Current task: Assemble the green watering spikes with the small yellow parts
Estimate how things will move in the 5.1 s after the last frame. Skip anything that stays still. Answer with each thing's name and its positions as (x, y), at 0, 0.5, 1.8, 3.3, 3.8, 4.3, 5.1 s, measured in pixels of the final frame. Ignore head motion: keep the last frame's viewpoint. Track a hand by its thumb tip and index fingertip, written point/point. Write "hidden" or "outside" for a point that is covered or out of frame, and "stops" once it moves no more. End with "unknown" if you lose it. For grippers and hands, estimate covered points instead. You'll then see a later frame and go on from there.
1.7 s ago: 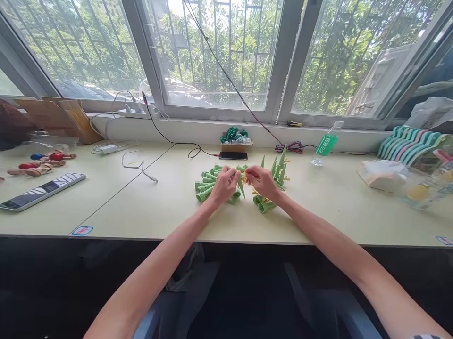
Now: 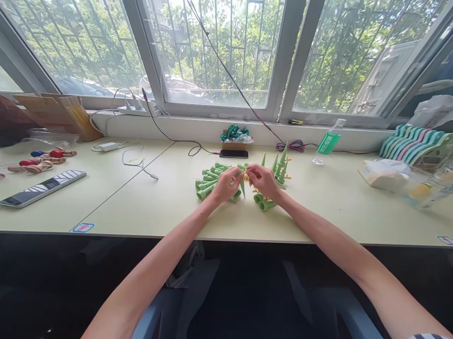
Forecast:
right hand: (247, 171)/(246, 173) (245, 176)/(243, 173) (247, 172)/(251, 184) (248, 171)/(247, 178) (247, 171)/(246, 174) (252, 165)/(254, 182) (249, 167)/(249, 167)

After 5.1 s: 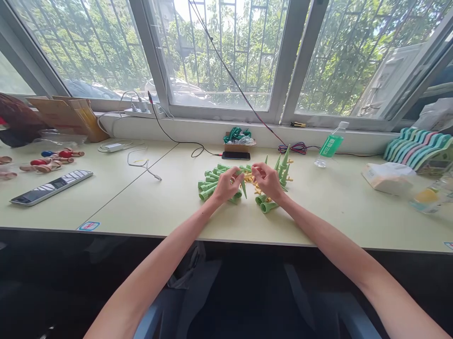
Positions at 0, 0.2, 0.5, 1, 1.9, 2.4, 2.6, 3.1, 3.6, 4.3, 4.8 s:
green watering spike: (242, 184) (242, 183) (242, 183) (241, 184) (240, 183) (240, 183) (242, 183) (247, 182) (248, 181) (245, 175) (245, 173)
right hand: (251, 169)/(251, 169) (247, 175)/(246, 170) (247, 175)/(244, 171) (247, 175)/(243, 174) (246, 177)/(246, 181) (246, 178)/(246, 181) (246, 175)/(244, 176) (250, 172)/(246, 173) (250, 172)/(249, 174) (244, 177)/(247, 166) (245, 178)/(246, 166)

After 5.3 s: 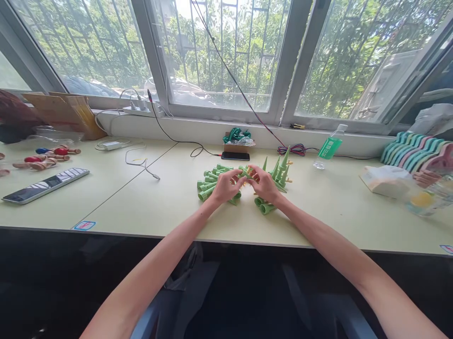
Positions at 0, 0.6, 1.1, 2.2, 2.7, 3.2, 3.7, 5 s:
left hand: (246, 178)/(245, 175) (246, 179)/(245, 174) (246, 179)/(245, 175) (243, 171)/(241, 176) (246, 174)/(243, 177) (239, 169)/(236, 171) (243, 171)/(240, 178) (243, 169)/(244, 173)
right hand: (247, 178)/(245, 166) (247, 177)/(245, 166) (246, 177)/(246, 165) (242, 181)/(246, 166) (251, 170)/(255, 160) (249, 176)/(243, 163) (246, 177)/(241, 170) (246, 176)/(250, 179)

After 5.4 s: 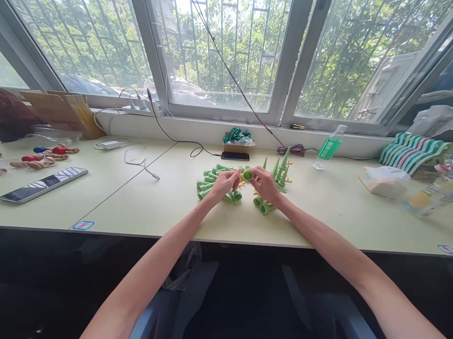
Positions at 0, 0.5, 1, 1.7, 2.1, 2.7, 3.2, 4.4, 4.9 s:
left hand: (243, 169)/(237, 186) (244, 171)/(239, 184) (245, 172)/(240, 183) (243, 168)/(236, 187) (245, 171)/(241, 186) (244, 174)/(242, 183) (246, 173)/(243, 178) (245, 173)/(239, 184) (247, 176)/(241, 183)
right hand: (247, 176)/(244, 175) (246, 178)/(246, 180) (244, 178)/(251, 183) (247, 176)/(243, 175) (249, 177)/(243, 174) (243, 179)/(247, 183) (244, 179)/(248, 182) (251, 177)/(243, 173) (246, 179)/(247, 182)

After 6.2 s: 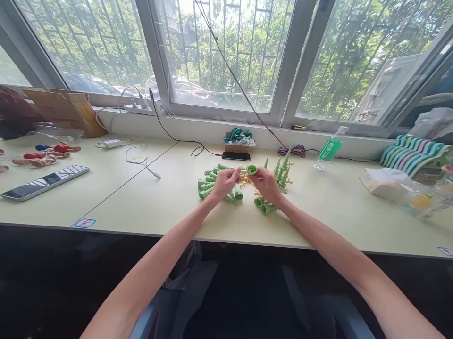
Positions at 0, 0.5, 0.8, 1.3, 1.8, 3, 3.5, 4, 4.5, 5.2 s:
right hand: (248, 175)/(251, 179) (251, 176)/(244, 171) (251, 177)/(244, 170) (249, 178)/(243, 172) (246, 179)/(243, 178) (251, 177)/(243, 172) (251, 177)/(243, 172) (246, 178)/(251, 185) (247, 176)/(247, 179) (250, 177)/(243, 170)

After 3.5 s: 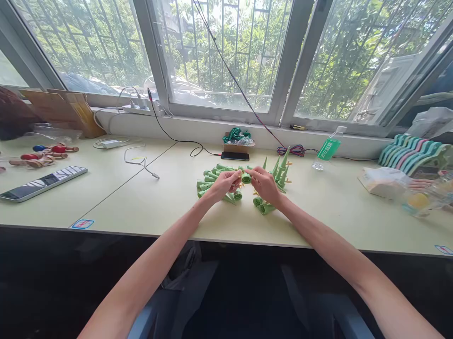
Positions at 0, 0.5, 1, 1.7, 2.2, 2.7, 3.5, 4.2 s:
right hand: (249, 177)/(242, 172) (244, 178)/(250, 185) (245, 176)/(246, 179) (249, 177)/(241, 170) (245, 178)/(242, 177) (243, 180)/(248, 185) (252, 175)/(241, 169) (250, 177)/(242, 172)

